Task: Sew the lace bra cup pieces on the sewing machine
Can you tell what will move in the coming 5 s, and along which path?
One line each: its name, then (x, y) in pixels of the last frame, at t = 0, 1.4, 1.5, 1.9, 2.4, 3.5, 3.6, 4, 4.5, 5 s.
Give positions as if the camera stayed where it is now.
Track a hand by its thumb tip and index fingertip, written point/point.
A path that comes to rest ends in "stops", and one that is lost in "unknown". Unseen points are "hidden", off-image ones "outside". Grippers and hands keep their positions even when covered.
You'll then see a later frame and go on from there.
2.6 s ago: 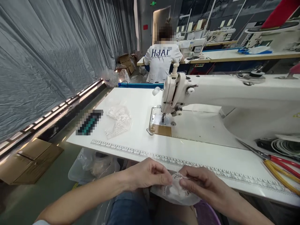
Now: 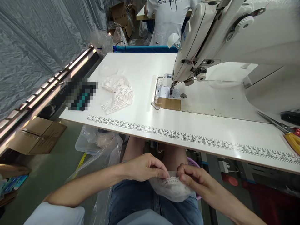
white lace bra cup piece: (172, 187) (177, 174) (189, 155) (181, 111) (176, 113) (179, 94) (178, 92) (182, 89) (185, 90) (188, 89)
left hand: (172, 176)/(172, 181) (172, 173)/(160, 167) (179, 149)/(164, 149) (177, 106)/(176, 107) (171, 112)/(169, 119) (170, 90)/(174, 90) (169, 91)/(173, 92) (170, 98)/(169, 100) (176, 101)/(173, 107) (175, 94)/(183, 94)

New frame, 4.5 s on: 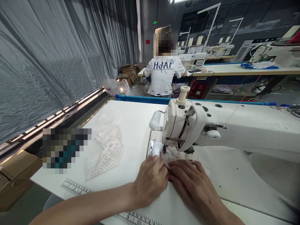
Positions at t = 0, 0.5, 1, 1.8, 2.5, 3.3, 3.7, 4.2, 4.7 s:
white lace bra cup piece: (175, 159) (178, 159) (176, 159) (177, 161) (178, 157) (180, 155) (176, 161) (177, 222) outside
left hand: (167, 173)/(164, 180) (164, 163)/(173, 163) (160, 160)/(160, 164) (162, 165)/(167, 163) (161, 156)/(167, 155) (155, 150)/(160, 150) (160, 174)/(157, 168) (151, 204)/(157, 206) outside/(164, 216)
right hand: (174, 174)/(168, 171) (176, 176)/(167, 178) (170, 179)/(166, 171) (170, 187)/(167, 176) (168, 180)/(168, 161) (171, 172)/(168, 161) (170, 182)/(163, 182) (168, 198)/(165, 183) outside/(166, 217)

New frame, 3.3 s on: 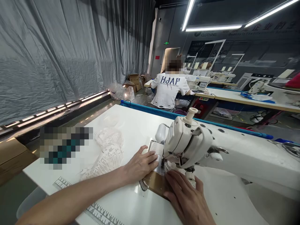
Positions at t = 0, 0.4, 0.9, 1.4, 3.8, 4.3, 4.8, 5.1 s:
white lace bra cup piece: (178, 172) (174, 177) outside outside (108, 139) stops
white lace bra cup piece: (105, 161) (105, 161) (105, 161) (105, 161) (105, 161) (108, 186) outside hidden
left hand: (155, 162)/(159, 163) (157, 188)/(154, 181) (144, 219)/(151, 223) outside (107, 174)/(111, 177) (110, 179)/(107, 165) outside outside
right hand: (168, 188)/(166, 176) (167, 198)/(159, 197) (164, 215)/(162, 199) outside unknown

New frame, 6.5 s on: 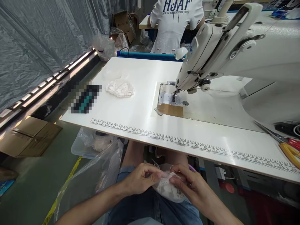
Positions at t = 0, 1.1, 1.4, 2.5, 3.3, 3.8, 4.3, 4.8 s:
white lace bra cup piece: (169, 186) (167, 191) (165, 190) (167, 194) (165, 194) (168, 196) stops
left hand: (164, 177)/(169, 178) (169, 198)/(164, 187) (165, 184)/(164, 191) (161, 198)/(160, 195) (157, 196)/(160, 195) (164, 202)/(166, 195) (161, 205)/(162, 195) (163, 198)/(165, 195)
right hand: (170, 176)/(172, 179) (174, 184)/(181, 189) (169, 190)/(169, 193) (173, 191)/(177, 195) (174, 191)/(179, 195) (176, 195)/(173, 187) (174, 199)/(173, 193) (174, 198)/(171, 195)

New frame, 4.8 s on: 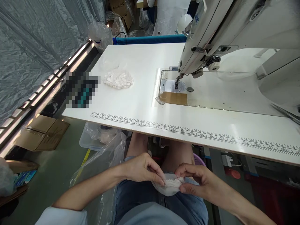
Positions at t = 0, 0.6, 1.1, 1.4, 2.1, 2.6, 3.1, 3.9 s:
left hand: (166, 185)/(168, 182) (166, 185)/(166, 182) (171, 185)/(168, 181) (167, 182)/(167, 180) (162, 186)/(166, 180) (162, 183)/(165, 180) (162, 193)/(167, 181) (162, 189)/(164, 182)
right hand: (177, 186)/(174, 182) (177, 187)/(176, 186) (177, 184)/(175, 185) (177, 177)/(177, 182) (176, 180)/(177, 184) (176, 179)/(177, 184) (173, 179)/(175, 185) (175, 182)/(174, 179)

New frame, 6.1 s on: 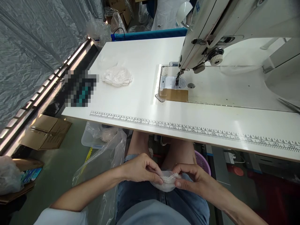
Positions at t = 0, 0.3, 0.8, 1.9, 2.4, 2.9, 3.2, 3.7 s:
white lace bra cup piece: (167, 181) (167, 181) (167, 182) (168, 180) (167, 180) (167, 179) (170, 176) (181, 121)
left hand: (164, 184)/(166, 180) (165, 184)/(166, 181) (166, 177)/(167, 179) (162, 186)/(167, 178) (161, 182)/(165, 176) (161, 180)/(164, 174) (171, 172)/(160, 169) (178, 79)/(160, 103)
right hand: (172, 181)/(172, 183) (173, 178)/(172, 183) (174, 179)/(176, 183) (175, 178)/(174, 180) (175, 176)/(174, 179) (176, 176)/(173, 169) (184, 165)/(182, 169) (262, 103)/(235, 115)

